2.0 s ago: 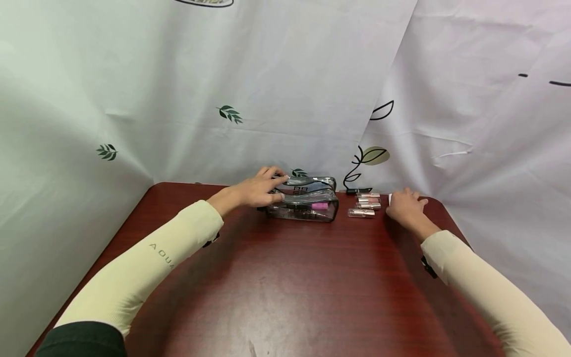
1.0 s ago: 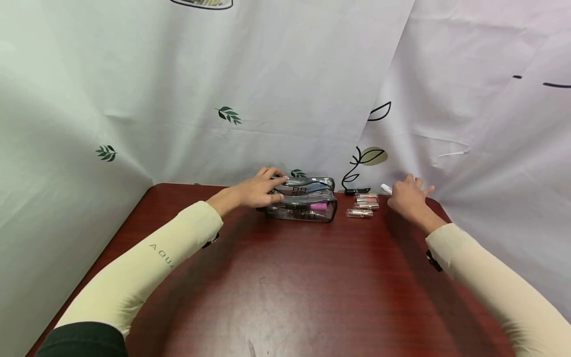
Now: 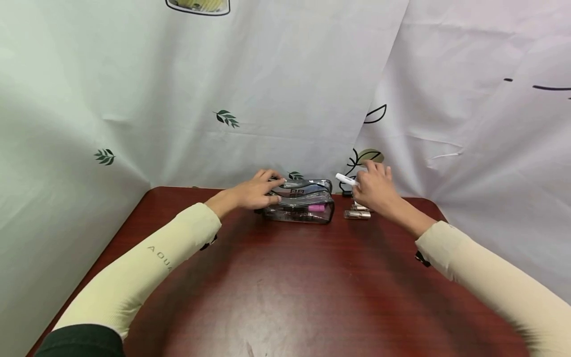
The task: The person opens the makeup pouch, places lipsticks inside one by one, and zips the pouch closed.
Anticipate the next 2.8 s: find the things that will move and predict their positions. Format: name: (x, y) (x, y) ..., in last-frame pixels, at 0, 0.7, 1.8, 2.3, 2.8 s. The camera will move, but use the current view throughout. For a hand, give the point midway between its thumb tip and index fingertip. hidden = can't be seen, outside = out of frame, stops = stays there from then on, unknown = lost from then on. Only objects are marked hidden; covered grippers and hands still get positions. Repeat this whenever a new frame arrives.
white lipstick tube: (347, 180) (326, 183) (320, 188) (321, 212) (321, 212)
right hand: (357, 187) (337, 189) (329, 190) (332, 189) (347, 186)

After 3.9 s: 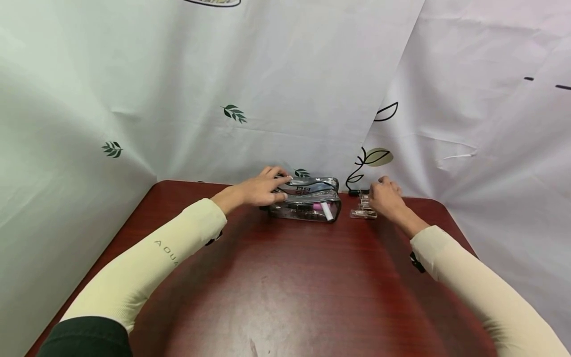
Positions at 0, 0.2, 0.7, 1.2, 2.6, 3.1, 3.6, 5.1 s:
pink lip gloss with white cap: (368, 201) (368, 201) (371, 201) (371, 200) (381, 202) (387, 203) (388, 197) (347, 177)
right hand: (373, 199) (375, 201) (375, 204) (378, 201) (388, 204) (397, 205) (401, 203) (358, 183)

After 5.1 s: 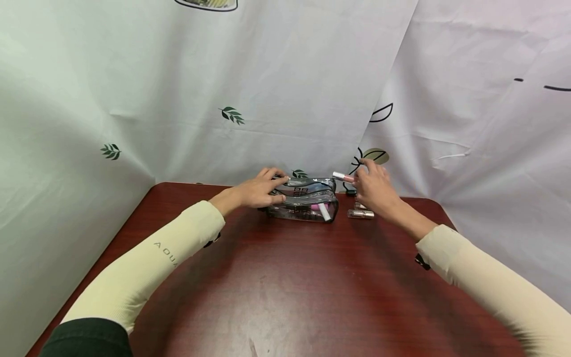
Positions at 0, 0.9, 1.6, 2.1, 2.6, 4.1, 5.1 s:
pink lip gloss with white cap: (344, 178) (328, 182) (323, 184) (320, 186) (318, 212) stops
right hand: (354, 183) (340, 186) (334, 187) (329, 187) (329, 187) (364, 206) (369, 215)

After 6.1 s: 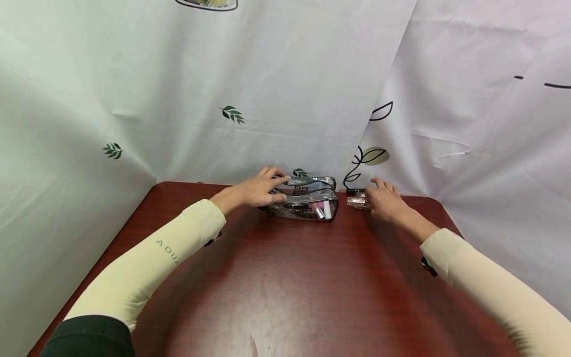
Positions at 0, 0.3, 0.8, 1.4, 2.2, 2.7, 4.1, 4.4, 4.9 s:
clear and silver lipstick: (359, 201) (355, 193) (352, 185) (348, 178) (332, 181) (328, 181) (322, 184) (321, 184) hidden
right hand: (367, 205) (363, 198) (355, 188) (351, 182) (338, 185) (333, 186) (329, 185) (330, 186) (339, 187)

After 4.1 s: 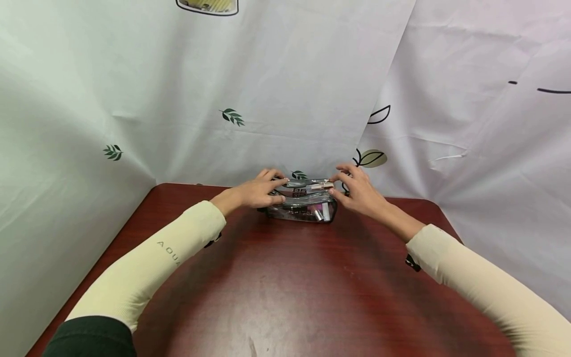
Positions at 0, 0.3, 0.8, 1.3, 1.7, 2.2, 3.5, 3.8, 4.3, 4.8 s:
clear and silver lipstick: (363, 207) (363, 207) (363, 207) (363, 207) (363, 207) (365, 208) (364, 196) (357, 193) (347, 186) (335, 186)
right hand: (328, 187) (329, 188) (338, 189) (360, 198) (367, 208) (370, 214) (364, 197) (358, 195) (351, 189) (340, 191)

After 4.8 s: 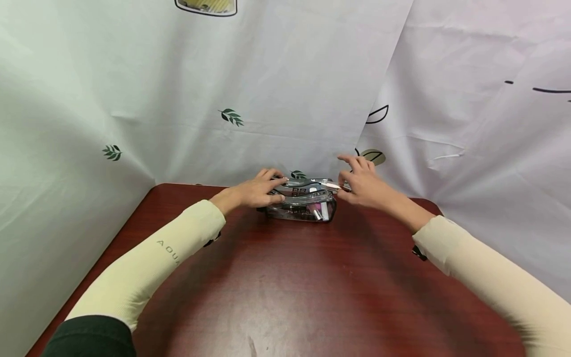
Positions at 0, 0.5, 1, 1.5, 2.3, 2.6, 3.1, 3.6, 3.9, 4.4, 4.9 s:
clear and silver lipstick: (334, 185) (325, 184) (317, 184) (310, 185) (307, 184) (305, 185) hidden hidden hidden hidden hidden
right hand: (339, 191) (330, 190) (323, 190) (313, 188) (313, 186) (313, 188) (314, 192) (304, 194) (310, 195) (320, 184) (346, 181)

